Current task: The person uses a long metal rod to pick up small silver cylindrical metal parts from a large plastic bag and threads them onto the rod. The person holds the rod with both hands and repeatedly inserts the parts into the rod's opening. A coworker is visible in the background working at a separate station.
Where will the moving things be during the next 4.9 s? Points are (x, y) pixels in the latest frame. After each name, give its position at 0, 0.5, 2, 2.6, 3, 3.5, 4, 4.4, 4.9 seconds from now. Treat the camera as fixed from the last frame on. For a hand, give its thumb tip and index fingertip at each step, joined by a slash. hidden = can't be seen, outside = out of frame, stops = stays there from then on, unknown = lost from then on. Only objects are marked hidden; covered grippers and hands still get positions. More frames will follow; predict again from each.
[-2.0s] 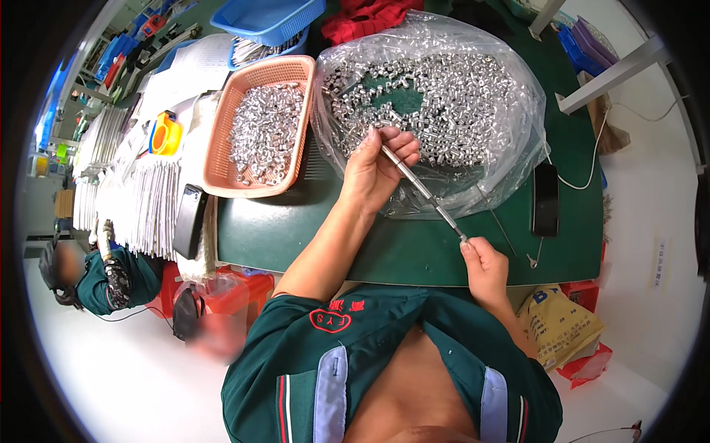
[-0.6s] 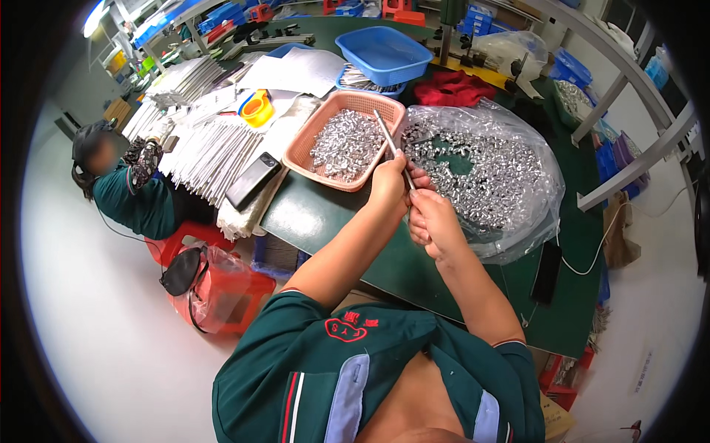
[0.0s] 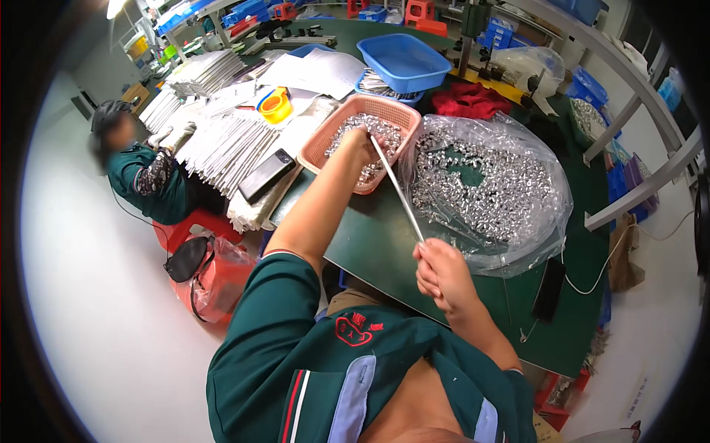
long metal rod: (401, 194) (472, 227) (482, 231) (471, 246) (476, 245) (478, 246) (472, 245) (471, 242) (476, 247)
handful of small silver metal rings: hidden hidden (459, 164) (444, 189) (443, 196) (444, 200) (441, 198) (443, 202) (438, 194)
left hand: (360, 121)/(371, 133) (409, 102)/(411, 119) (453, 147)/(466, 153) (447, 171)/(457, 183) (450, 175)/(457, 193) (453, 180)/(459, 201) (448, 180)/(461, 196) (451, 185)/(465, 197) (444, 179)/(457, 185)
right hand: (426, 244)/(420, 256) (474, 287)/(468, 299) (481, 290)/(475, 301) (484, 303)/(477, 314) (499, 304)/(497, 310) (504, 300)/(504, 305) (488, 304)/(482, 315) (483, 299)/(477, 309) (493, 302)/(486, 312)

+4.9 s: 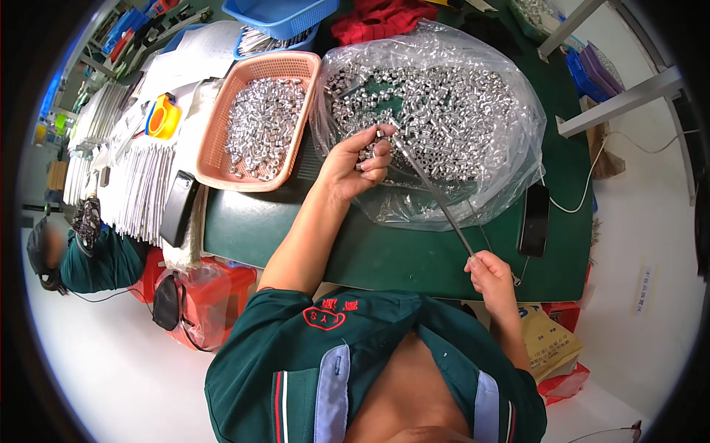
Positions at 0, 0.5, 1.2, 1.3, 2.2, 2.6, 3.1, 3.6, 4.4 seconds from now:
long metal rod: (436, 197) (429, 200) (441, 198) (439, 202) (443, 208) (433, 209) (422, 203) (428, 203) (422, 206)
handful of small silver metal rings: (368, 151) (371, 159) (371, 164) (368, 161) (370, 173) (373, 169) (372, 156) (392, 171) (362, 147)
left hand: (369, 129)/(389, 131) (380, 139)/(392, 140) (380, 137)/(397, 142) (375, 134)/(396, 139) (390, 147)/(401, 163) (386, 138)/(401, 157) (367, 124)/(398, 148) (395, 137)/(420, 166) (352, 122)/(374, 131)
right hand: (473, 260)/(468, 271) (467, 259)/(463, 270) (475, 260)/(471, 272) (474, 263)/(470, 274) (491, 256)/(492, 258) (474, 262)/(473, 267) (462, 261)/(460, 275) (452, 250)/(448, 251) (464, 267)/(458, 270)

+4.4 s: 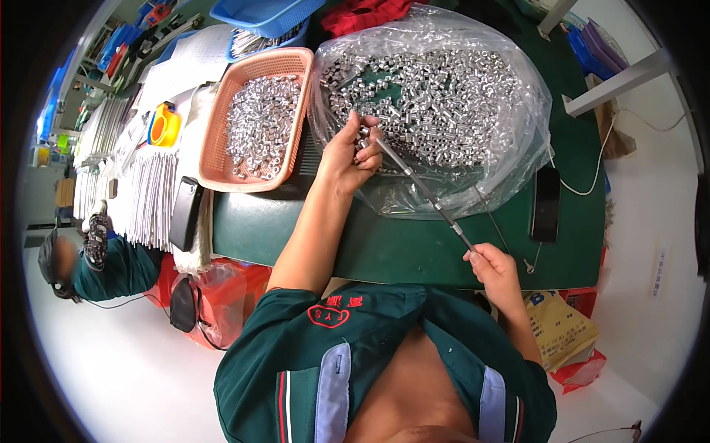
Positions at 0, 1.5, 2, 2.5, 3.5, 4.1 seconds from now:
long metal rod: (427, 195) (429, 191) (437, 195) (433, 196) (437, 184) (427, 195)
handful of small silver metal rings: (362, 138) (369, 149) (377, 155) (379, 156) (373, 137) (373, 141)
left hand: (350, 114)/(373, 122) (371, 121)/(389, 132) (382, 129)/(395, 136) (381, 126)/(402, 142) (371, 124)/(384, 119) (363, 122)/(376, 119)
right hand: (474, 256)/(468, 259) (474, 251)/(468, 255) (485, 250)/(482, 249) (475, 247)/(473, 246) (477, 247)/(470, 250) (470, 254)/(467, 254)

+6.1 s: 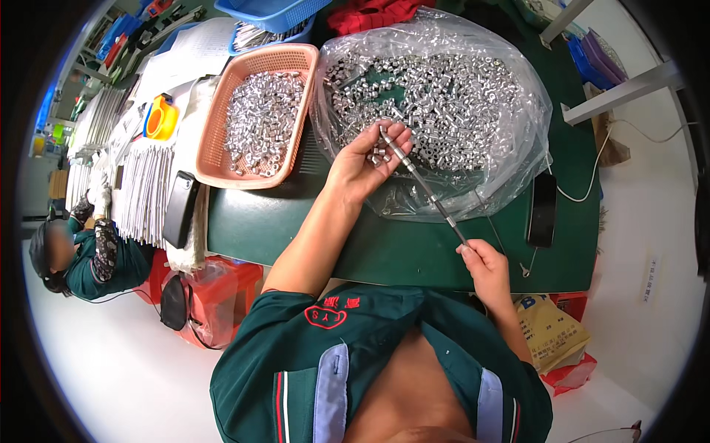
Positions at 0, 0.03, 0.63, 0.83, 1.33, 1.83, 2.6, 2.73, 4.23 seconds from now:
long metal rod: (426, 188) (426, 188) (427, 186) (423, 192) (434, 191) (435, 194) (431, 199) (433, 201) (427, 202)
left hand: (370, 124)/(386, 124) (372, 125)/(387, 124) (371, 127)/(383, 124) (369, 129)/(380, 127) (379, 129)/(391, 131) (374, 129)/(385, 119) (379, 136)/(379, 115) (379, 137)/(379, 115) (376, 128)/(382, 113)
right hand: (466, 251)/(462, 251) (466, 251)/(462, 251) (463, 249)/(462, 247) (466, 251)/(464, 247) (478, 246)/(480, 245) (476, 253)/(473, 251) (478, 257)/(477, 255) stops

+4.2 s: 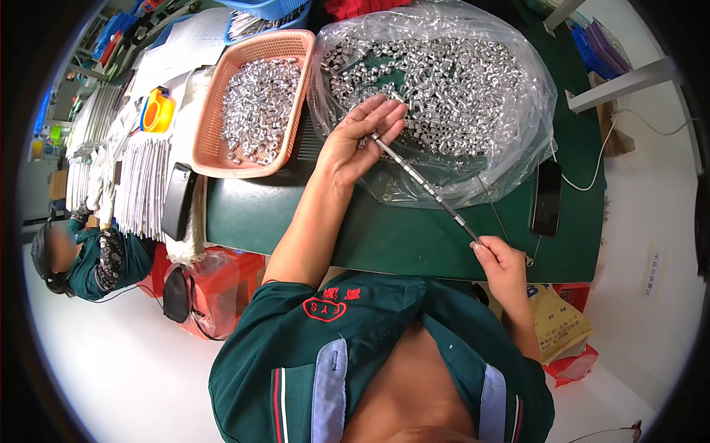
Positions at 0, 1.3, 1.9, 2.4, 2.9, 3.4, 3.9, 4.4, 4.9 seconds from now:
left hand: (375, 113)/(382, 97) (374, 112)/(388, 102) (380, 117)/(400, 115) (358, 103)/(397, 107) (380, 118)/(387, 101) (380, 119)/(386, 104) (362, 105)/(395, 104) (370, 108)/(389, 99) (376, 114)/(390, 98)

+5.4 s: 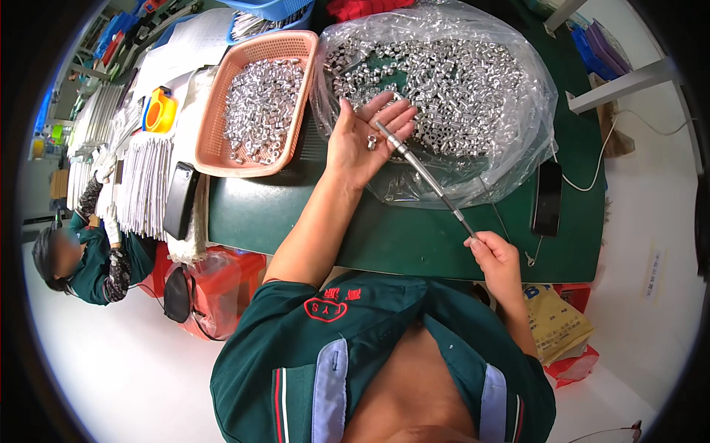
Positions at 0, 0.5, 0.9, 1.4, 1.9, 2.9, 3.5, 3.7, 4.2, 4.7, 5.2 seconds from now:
long metal rod: (428, 179) (428, 191) (426, 190) (428, 185) (434, 192) (433, 188) (446, 197) (434, 185) (432, 176) (436, 182) (430, 196)
left hand: (341, 99)/(391, 95) (361, 101)/(390, 100) (365, 107)/(389, 104) (362, 107)/(383, 97) (373, 108)/(402, 109) (361, 107)/(383, 100) (386, 115)/(407, 118) (367, 104)/(397, 106) (377, 110)/(390, 116) (343, 98)/(394, 100) (366, 106)/(396, 103)
right hand: (474, 243)/(470, 244) (480, 246)/(481, 245) (478, 244)/(481, 242) (478, 243)/(479, 241) (490, 242)/(492, 238) (492, 245)/(495, 240) (499, 246)/(506, 244) (490, 238)/(494, 235) (474, 234)/(473, 236) (487, 242)/(485, 241) (482, 249)/(486, 244)

